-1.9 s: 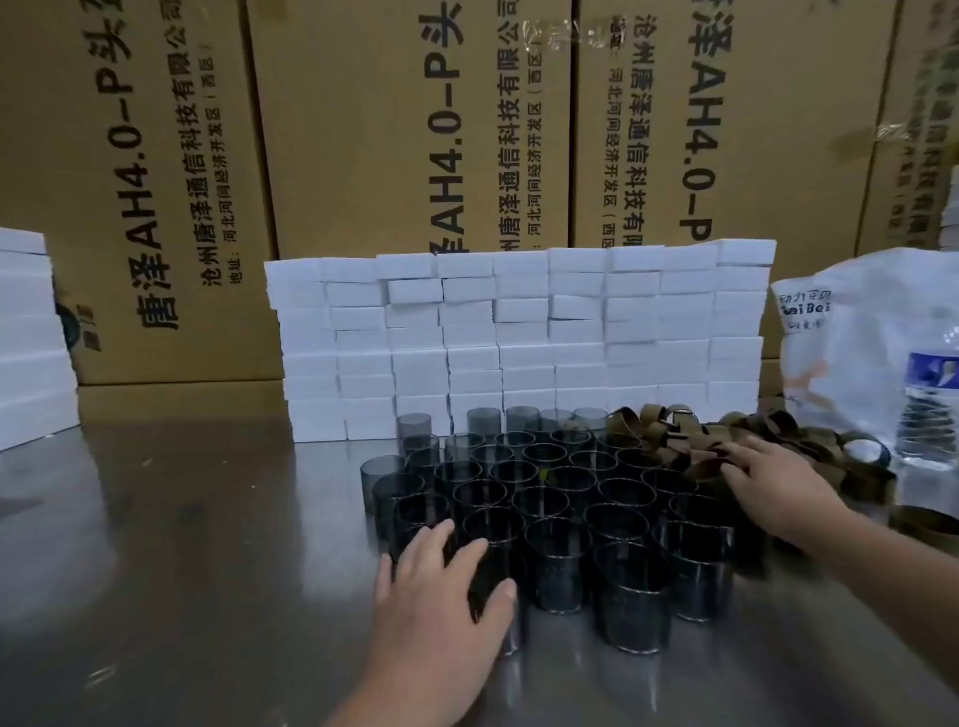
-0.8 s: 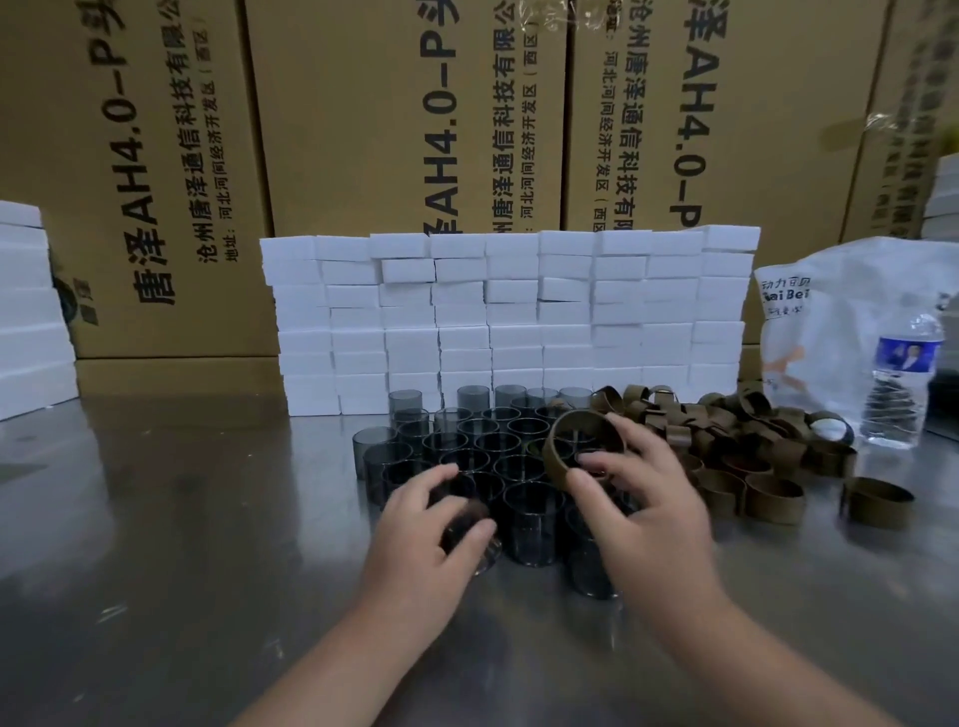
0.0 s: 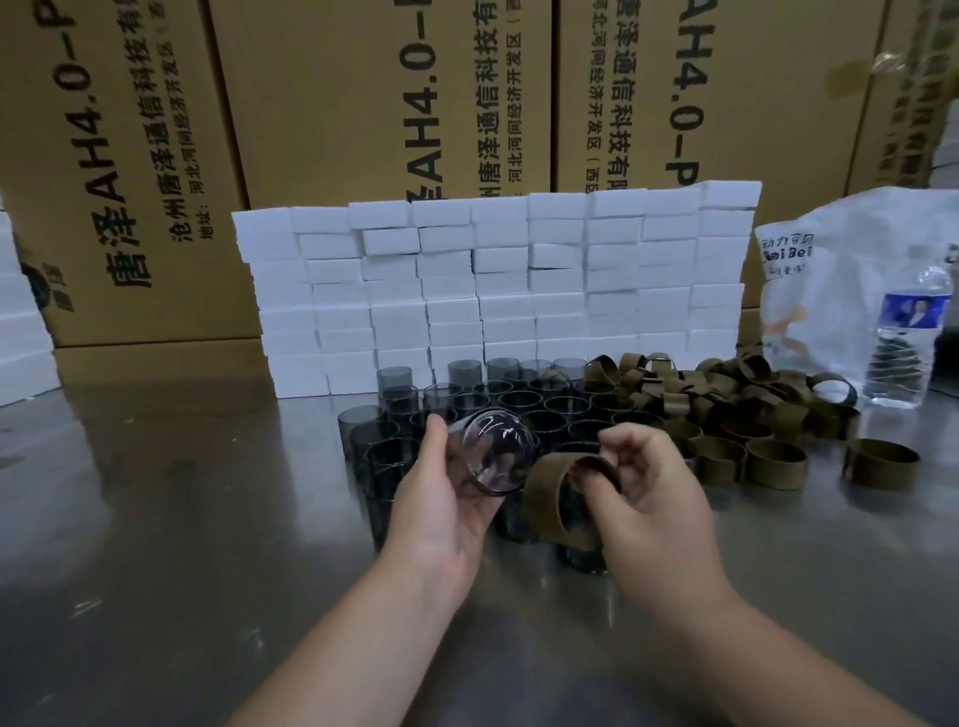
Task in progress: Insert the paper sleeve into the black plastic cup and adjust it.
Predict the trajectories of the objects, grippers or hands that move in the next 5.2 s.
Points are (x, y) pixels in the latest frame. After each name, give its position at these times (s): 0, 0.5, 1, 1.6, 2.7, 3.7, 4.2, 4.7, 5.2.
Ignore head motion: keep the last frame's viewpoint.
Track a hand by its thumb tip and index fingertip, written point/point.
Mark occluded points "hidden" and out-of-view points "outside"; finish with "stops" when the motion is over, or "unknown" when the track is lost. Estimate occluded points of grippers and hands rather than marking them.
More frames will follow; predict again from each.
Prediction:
dark translucent cup: (491, 451) (472, 449) (479, 451) (526, 429) (515, 437) (511, 435) (511, 435) (512, 436) (502, 446)
brown paper sleeve: (569, 499) (529, 485) (517, 485) (548, 459) (513, 447) (514, 441) (513, 439) (513, 435) (502, 441)
left hand: (444, 413)/(482, 429) (425, 402)/(466, 409) (429, 406)/(485, 418) (538, 480)/(499, 400) (471, 432)/(480, 401) (472, 424)/(486, 408) (477, 422)/(483, 409) (499, 415)/(489, 409) (446, 418)/(527, 423)
right hand: (570, 466)/(583, 448) (522, 454)/(516, 469) (514, 464)/(498, 421) (555, 455)/(533, 416) (516, 478)/(545, 400) (519, 470)/(532, 398) (516, 463)/(523, 397) (516, 451)/(530, 401) (521, 426)/(505, 428)

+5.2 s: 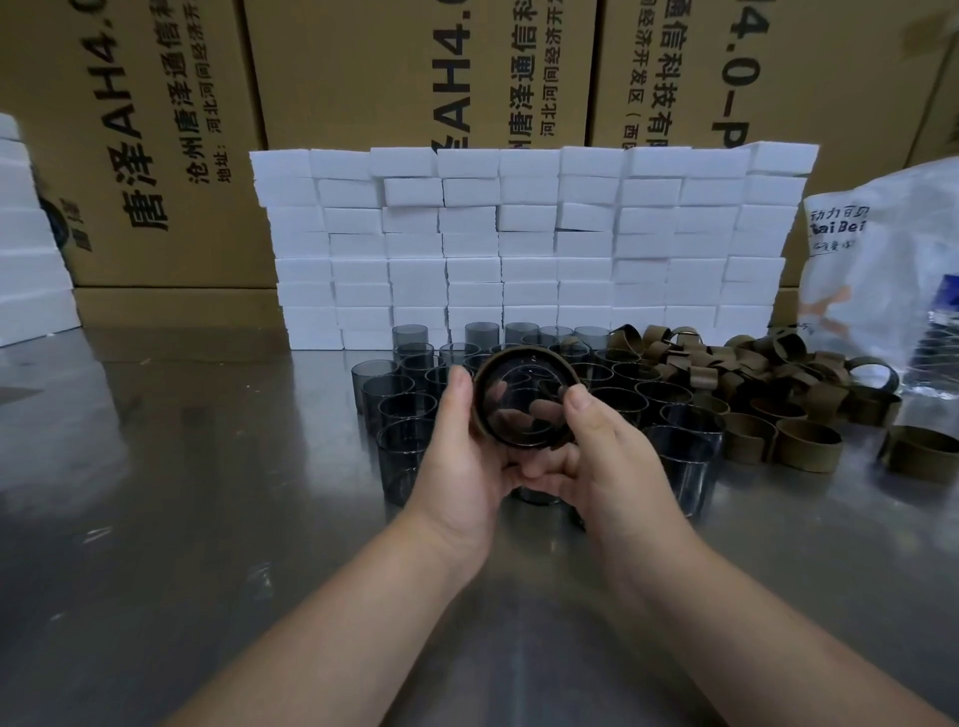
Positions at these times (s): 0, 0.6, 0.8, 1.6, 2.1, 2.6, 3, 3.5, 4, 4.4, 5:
dark translucent cup: (526, 399) (528, 405) (532, 404) (540, 407) (532, 423) (528, 429) (533, 435) (533, 447) (530, 451) (537, 437) (537, 441)
brown paper sleeve: (526, 394) (528, 399) (532, 398) (540, 401) (532, 397) (528, 418) (533, 426) (533, 439) (530, 442) (537, 424) (537, 427)
left hand: (469, 364)/(554, 378) (477, 381)/(541, 401) (476, 377)/(527, 397) (489, 370)/(530, 385) (487, 380)/(537, 384) (508, 409)/(527, 374) (538, 422)/(537, 382) (524, 425)/(530, 419) (520, 427)/(519, 432) (564, 438)/(537, 351) (557, 426)/(532, 362)
right hand: (551, 377)/(527, 384) (585, 388)/(505, 395) (581, 383)/(502, 392) (585, 388)/(509, 398) (560, 406)/(534, 368) (543, 413)/(551, 348) (545, 428)/(525, 380) (538, 423)/(523, 401) (536, 412)/(526, 420) (558, 400)/(548, 357) (575, 411)/(561, 361)

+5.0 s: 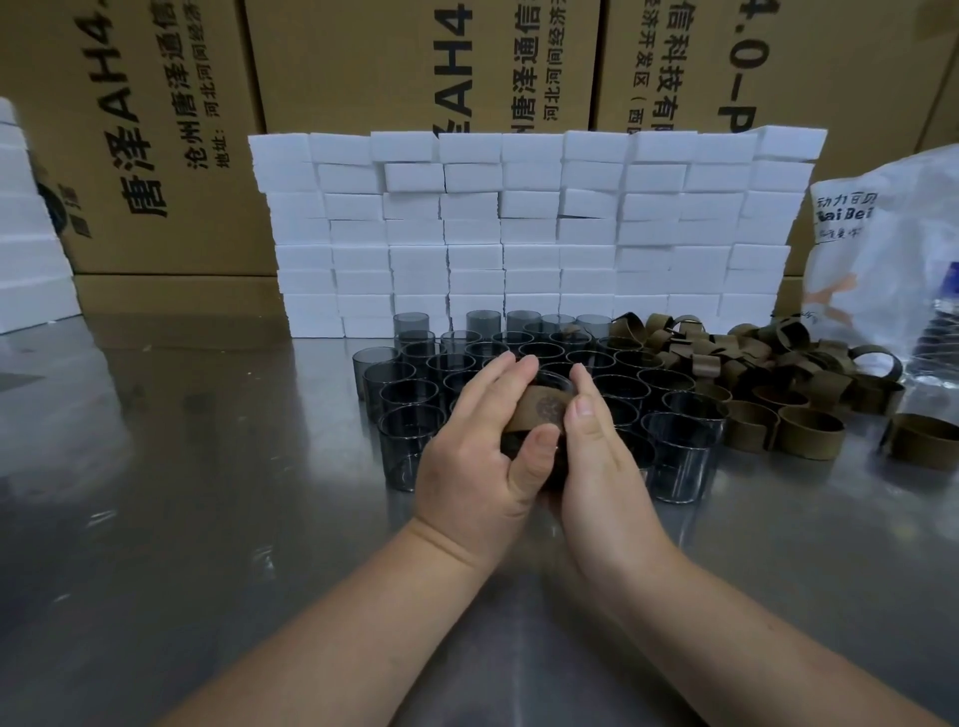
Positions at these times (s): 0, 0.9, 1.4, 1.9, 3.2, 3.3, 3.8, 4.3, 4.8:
dark translucent cup: (539, 424) (530, 440) (500, 385) (328, 426) (321, 436) stops
brown paper sleeve: (539, 411) (533, 438) (500, 407) hidden (321, 448) stops
dark translucent cup: (640, 454) (640, 454) (640, 454) (640, 454) (640, 454) (594, 478) (571, 398) (511, 380) (541, 385)
brown paper sleeve: (749, 424) (749, 424) (749, 424) (749, 424) (733, 419) (734, 418) (689, 333) (592, 403) (582, 412)
left hand: (559, 410)/(535, 347) (518, 408)/(507, 438) (537, 390)/(498, 376) (340, 416)/(326, 403) (584, 492)/(581, 442) (586, 493)/(581, 446) (574, 428)/(555, 417) (489, 376)/(511, 400) (509, 380)/(507, 337)
right hand: (577, 395)/(563, 347) (545, 405)/(518, 403) (564, 391)/(560, 336) (655, 358)/(655, 347) (742, 436)/(748, 398) (737, 438)/(745, 412) (702, 336)/(688, 351) (606, 380)/(583, 331) (580, 401)/(556, 359)

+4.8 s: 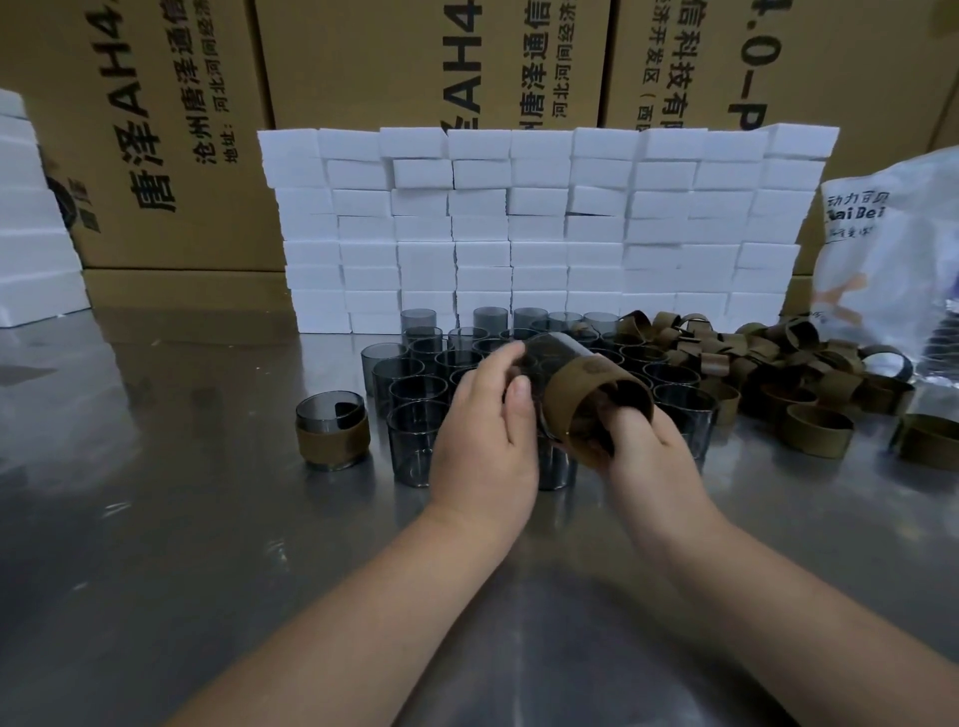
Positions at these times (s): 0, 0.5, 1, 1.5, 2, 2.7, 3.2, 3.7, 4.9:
dark translucent cup: (557, 381) (570, 383) (551, 385) (562, 389) (569, 383) (576, 388) (596, 390) (560, 409) (554, 428)
brown paper sleeve: (596, 408) (584, 400) (549, 397) (555, 392) (560, 394) (570, 389) (586, 381) (548, 388) (540, 412)
left hand: (522, 376)/(519, 333) (563, 412)/(530, 319) (516, 401)/(514, 341) (522, 375)/(524, 342) (518, 370)/(529, 345) (532, 365)/(537, 354) (545, 360)/(575, 372) (503, 365)/(561, 371) (492, 380)/(525, 397)
right hand: (592, 398)/(567, 355) (573, 399)/(562, 359) (535, 436)/(576, 357) (559, 452)/(540, 389) (572, 443)/(563, 361) (584, 434)/(572, 360) (614, 357)/(559, 370) (571, 408)/(548, 362) (558, 440)/(547, 358)

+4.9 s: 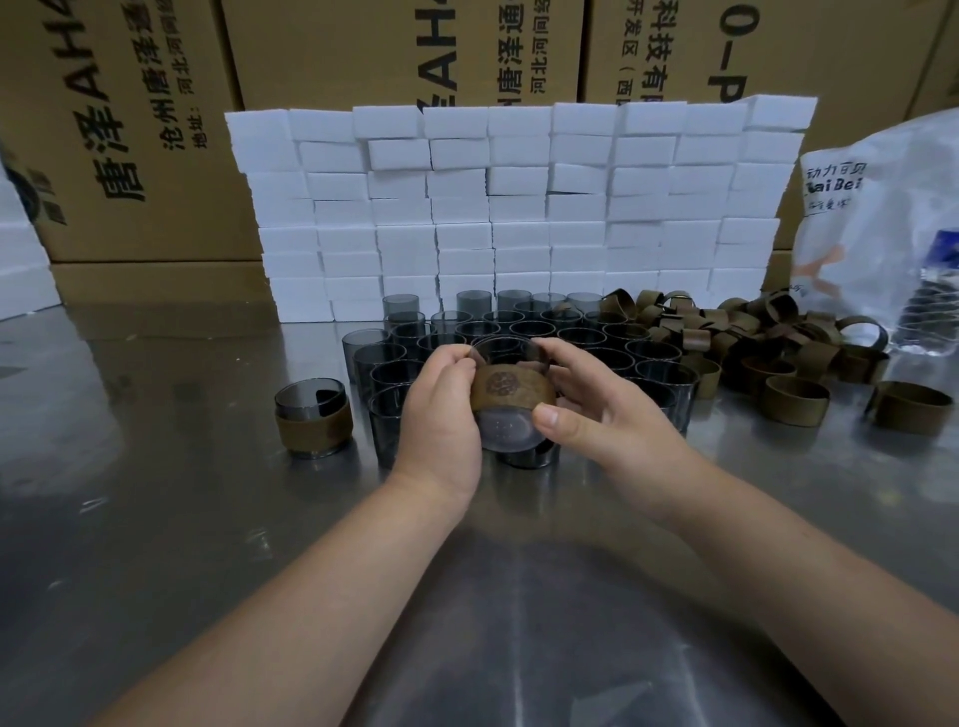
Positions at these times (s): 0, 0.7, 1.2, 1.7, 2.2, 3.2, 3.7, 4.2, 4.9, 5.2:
dark translucent cup: (509, 394) (515, 402) (535, 399) (533, 405) (531, 405) (532, 409) (534, 411) (551, 425) (523, 397) (317, 339)
brown paper sleeve: (511, 387) (513, 387) (538, 396) (538, 403) (537, 403) (536, 406) (535, 410) (547, 422) (520, 405) (323, 359)
left hand: (470, 360)/(503, 376) (479, 357)/(488, 389) (536, 372)/(531, 345) (529, 374)/(521, 389) (524, 370)/(511, 397) (525, 367)/(508, 405) (510, 360)/(504, 403) (524, 365)/(549, 397) (539, 377)/(520, 366) (338, 317)/(321, 331)
right hand: (535, 416)/(524, 336) (538, 412)/(520, 356) (521, 416)/(543, 328) (516, 427)/(516, 359) (520, 425)/(513, 363) (522, 427)/(515, 377) (512, 430)/(512, 375) (544, 416)/(580, 423) (563, 375)/(527, 341) (586, 367)/(552, 335)

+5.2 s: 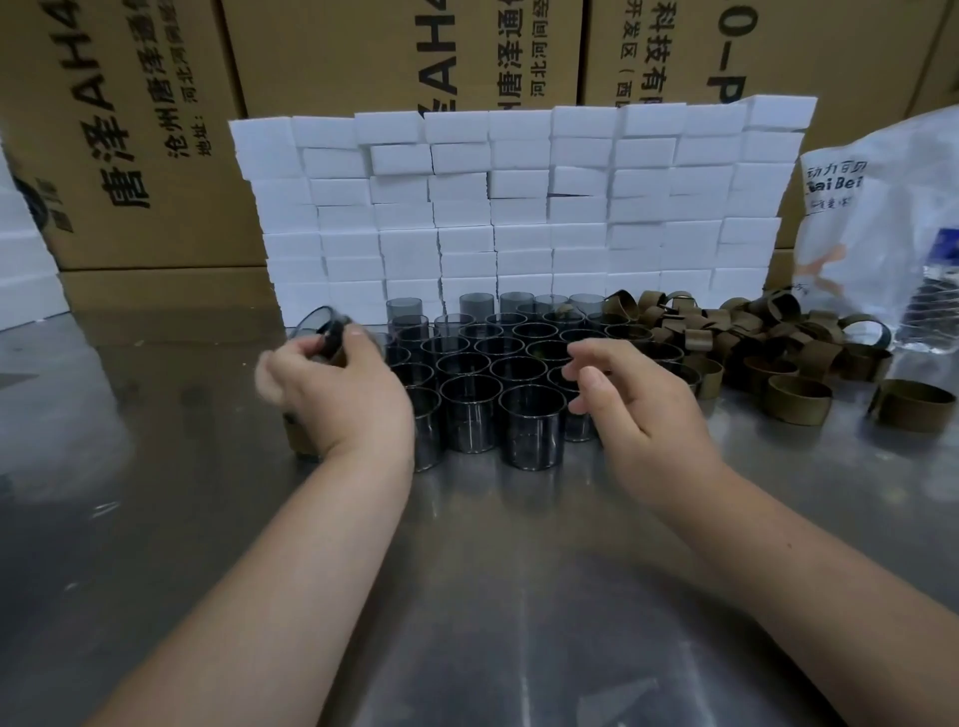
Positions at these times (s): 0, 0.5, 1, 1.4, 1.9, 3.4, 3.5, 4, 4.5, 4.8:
dark translucent cup: (324, 345) (307, 420) (298, 431) stops
brown paper sleeve: (330, 364) (320, 395) (310, 424) (303, 445) stops
dark translucent cup: (423, 429) (423, 429) (423, 429) (423, 429) (411, 418) (468, 387) (472, 388) (481, 389) (512, 377) (507, 383)
brown paper sleeve: (796, 399) (796, 399) (796, 399) (796, 399) (815, 392) (512, 421) (515, 423) (512, 421) (531, 405) (502, 402)
left hand: (344, 323)/(327, 337) (335, 397)/(277, 391) (321, 420)/(275, 380) (447, 407)/(441, 371) (452, 419)/(429, 380) (427, 355)/(453, 383) (430, 353)/(457, 386) (465, 361)/(478, 335) (546, 419)/(501, 317) (485, 404)/(482, 338)
right hand: (589, 370)/(555, 338) (597, 364)/(586, 362) (688, 353)/(676, 331) (733, 392)/(736, 353) (761, 398)/(780, 363) (545, 398)/(502, 347) (540, 403)/(514, 332) (543, 413)/(510, 357) (565, 401)/(547, 340) (512, 411)/(533, 337)

